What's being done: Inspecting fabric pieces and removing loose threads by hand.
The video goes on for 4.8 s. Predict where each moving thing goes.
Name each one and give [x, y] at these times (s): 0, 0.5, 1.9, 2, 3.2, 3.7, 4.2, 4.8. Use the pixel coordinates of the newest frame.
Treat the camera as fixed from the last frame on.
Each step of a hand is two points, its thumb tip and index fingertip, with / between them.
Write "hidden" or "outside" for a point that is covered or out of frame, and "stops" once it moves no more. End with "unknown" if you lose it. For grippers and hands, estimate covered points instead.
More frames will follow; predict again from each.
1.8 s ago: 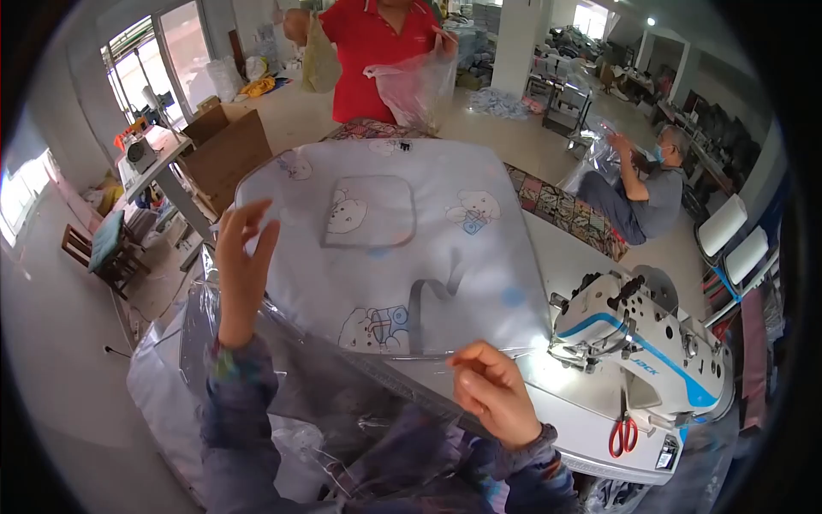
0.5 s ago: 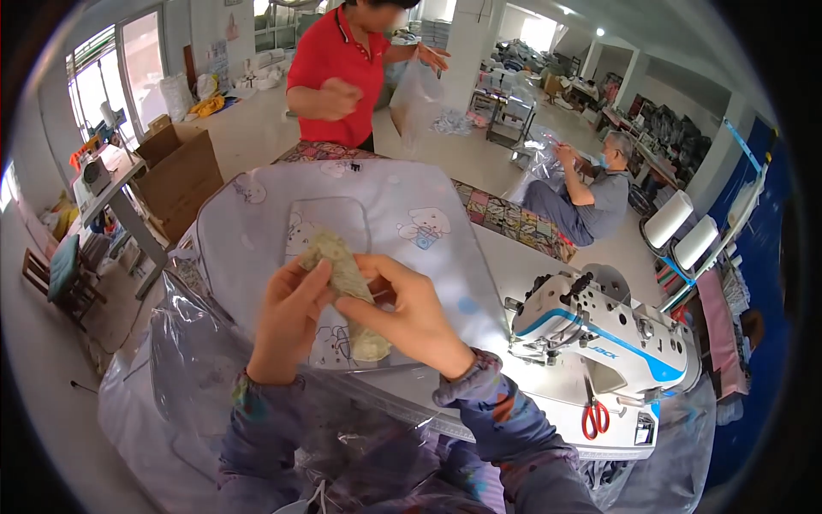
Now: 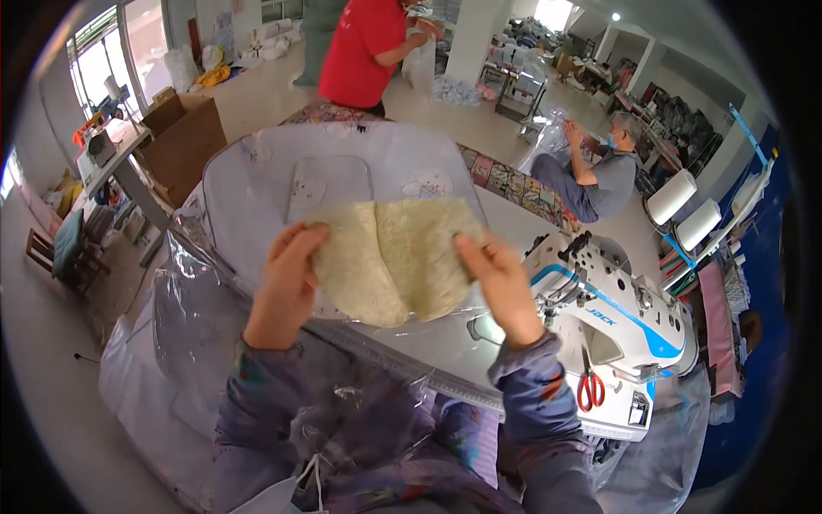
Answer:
pale green flatbread: [392, 261] [393, 263] [494, 292] [497, 294] [542, 309] [544, 357] [552, 382] [520, 372]
left hand: [313, 231]/[319, 221] [257, 229]/[269, 215] [380, 292]/[382, 277] [384, 296]/[386, 280] [467, 314]/[468, 309] [504, 324]/[511, 292] [520, 345]/[533, 337] [476, 273]/[468, 267]
right hand: [457, 245]/[444, 243] [521, 237]/[504, 227] [488, 289]/[488, 277] [494, 291]/[491, 276] [584, 299]/[576, 270] [550, 339]/[544, 325] [533, 349]/[533, 336] [525, 359]/[522, 350]

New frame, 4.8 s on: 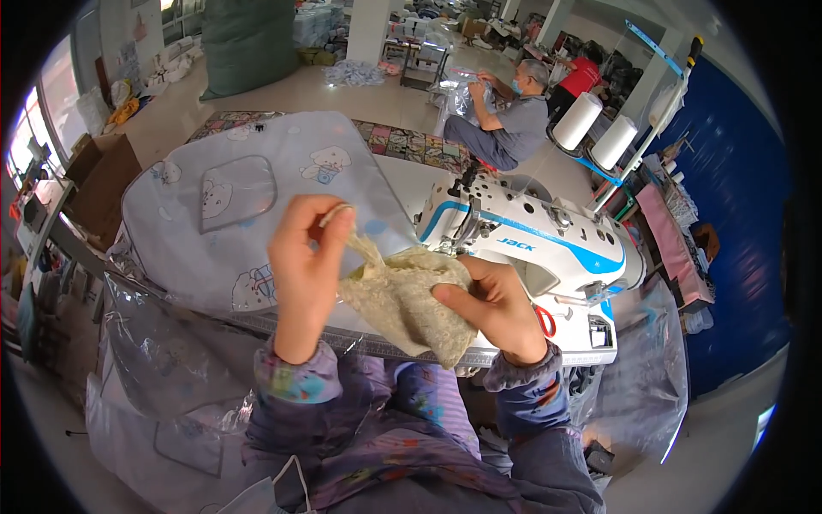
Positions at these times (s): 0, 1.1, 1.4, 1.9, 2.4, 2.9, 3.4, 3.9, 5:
pale green flatbread: [408, 301] [462, 303] [466, 304] [477, 317] [479, 325] [474, 331] [487, 331] [484, 329] [457, 442]
left hand: [355, 220]/[347, 217] outside outside [513, 493]/outside [427, 418]/[458, 459] [368, 383]/[386, 434] [385, 315]/[384, 294] [439, 344]/[446, 336] [456, 432]/[455, 424]
right hand: [434, 295]/[431, 288] [491, 300]/[482, 283] [503, 302]/[493, 281] [511, 315]/[502, 303] [511, 331]/[505, 315] [508, 335]/[502, 319] [524, 326]/[518, 305] [544, 322]/[538, 299] [473, 434]/[472, 421]

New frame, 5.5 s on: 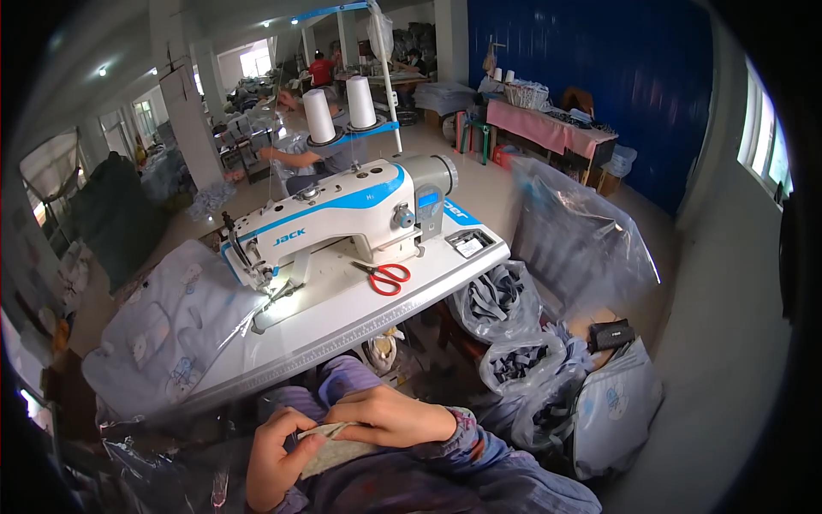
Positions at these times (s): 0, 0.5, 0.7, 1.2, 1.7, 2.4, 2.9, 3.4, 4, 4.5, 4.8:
pale green flatbread: [331, 448] [326, 486] [327, 478] [370, 439] [356, 444] [356, 448] [357, 445] [353, 451] stops
left hand: [319, 437]/[310, 431] [289, 464]/[298, 463] [244, 466]/[253, 462] [290, 498]/[289, 483] outside outside outside outside outside stops
right hand: [343, 438]/[334, 425] [358, 467]/[347, 457] [357, 459]/[351, 448] [390, 424]/[389, 416] [378, 420]/[380, 411] [375, 422]/[371, 410] [377, 423]/[375, 409] [377, 430]/[373, 417] [377, 431]/[373, 420] [378, 430]/[373, 419] [371, 431]/[368, 420]

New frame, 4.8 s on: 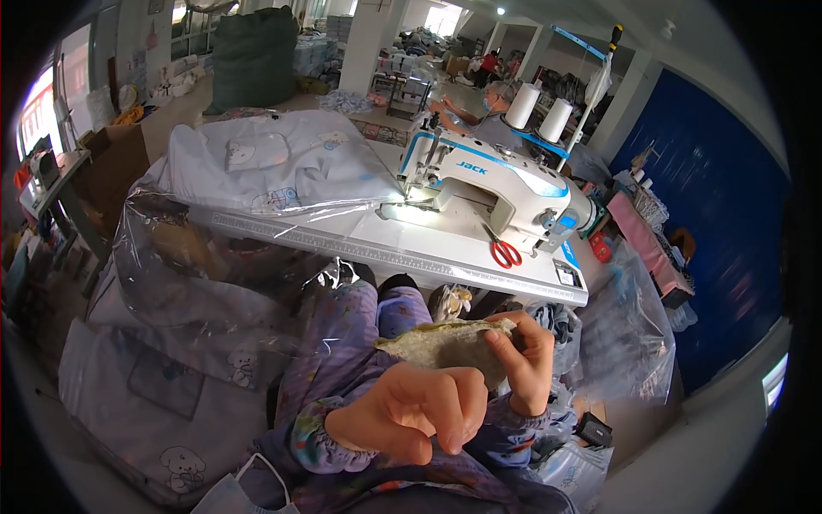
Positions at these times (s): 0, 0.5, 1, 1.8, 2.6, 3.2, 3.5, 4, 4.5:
pale green flatbread: [446, 347] [460, 329] [454, 322] [442, 321] [437, 361] [440, 366] [426, 368] [426, 349] [446, 333]
left hand: [413, 464]/[434, 456] [423, 314]/[427, 303] [393, 293]/[389, 285] [404, 297]/[401, 291] [422, 346]/[433, 333] [428, 351]/[431, 343] [417, 333]/[420, 328] [343, 276]/[347, 268] [332, 347]/[360, 330]
right hand: [488, 333]/[489, 324] [493, 314]/[492, 304] [495, 300]/[491, 293] [471, 301]/[466, 291] [461, 341]/[456, 332] [458, 353]/[454, 340] [471, 348]/[469, 337] [473, 340]/[473, 327] [477, 325]/[477, 317]

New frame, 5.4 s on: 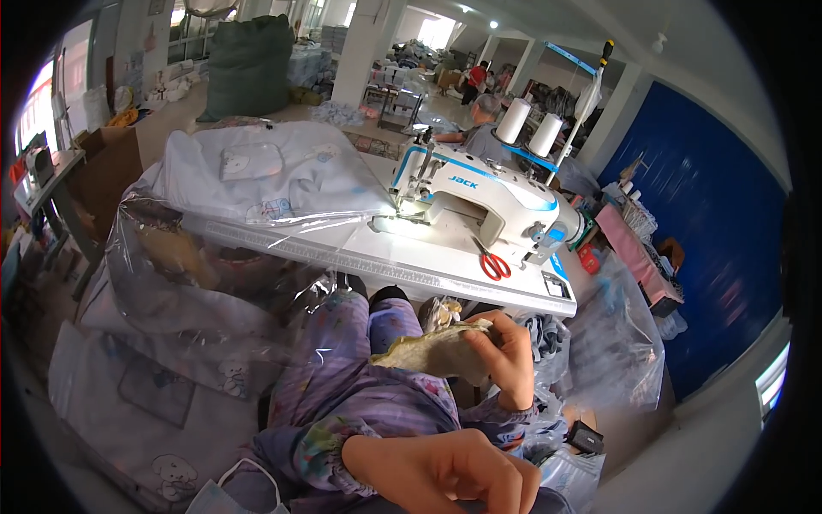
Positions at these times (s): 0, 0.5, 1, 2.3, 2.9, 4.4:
pale green flatbread: [437, 353] [442, 339] [438, 344] [439, 314] [420, 322] [412, 323]
left hand: outside outside outside/[514, 500] [406, 339]/[406, 325] [406, 330]/[417, 321] [398, 318]/[404, 304]
right hand: [467, 335]/[468, 325] [473, 331]/[474, 321] [473, 330]/[475, 320] [462, 307]/[466, 299] [422, 321]/[429, 319] [441, 331]/[444, 326]

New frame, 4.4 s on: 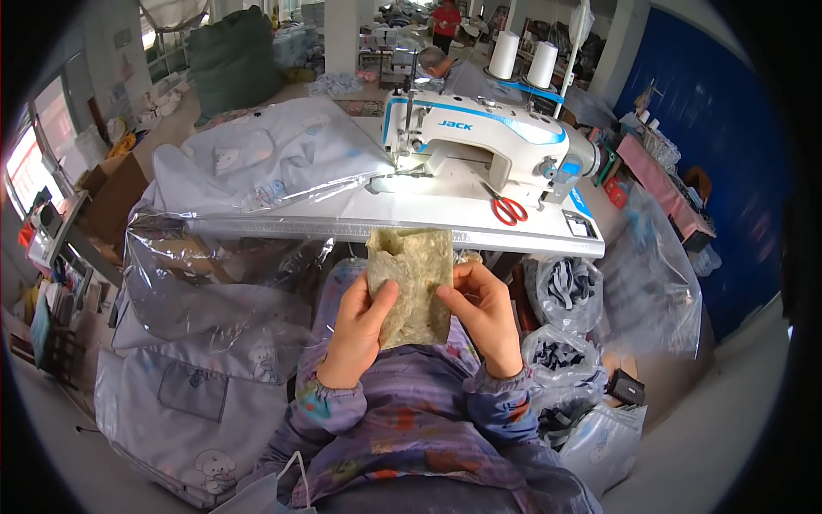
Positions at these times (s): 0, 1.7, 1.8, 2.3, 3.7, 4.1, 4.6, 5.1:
pale green flatbread: [410, 285] [406, 323] [407, 324] [365, 301] [385, 305] [395, 301] [413, 299] [432, 294]
small torn piece of flatbread: hidden [501, 291] [512, 286] [592, 427] [627, 474] [626, 452] [641, 411] [642, 399]
left hand: [392, 282]/[399, 265] [371, 327]/[382, 311] [368, 327]/[381, 312] [345, 309]/[354, 284] [367, 311]/[374, 292] [371, 310]/[382, 291] [397, 301]/[407, 284] [416, 295]/[424, 277]
right hand: [443, 290]/[446, 284] [494, 294]/[490, 288] [534, 273]/[527, 272] [649, 396]/[635, 397] [653, 455]/[642, 446] [649, 429]/[637, 430] [644, 404]/[650, 386] [644, 393]/[654, 374]

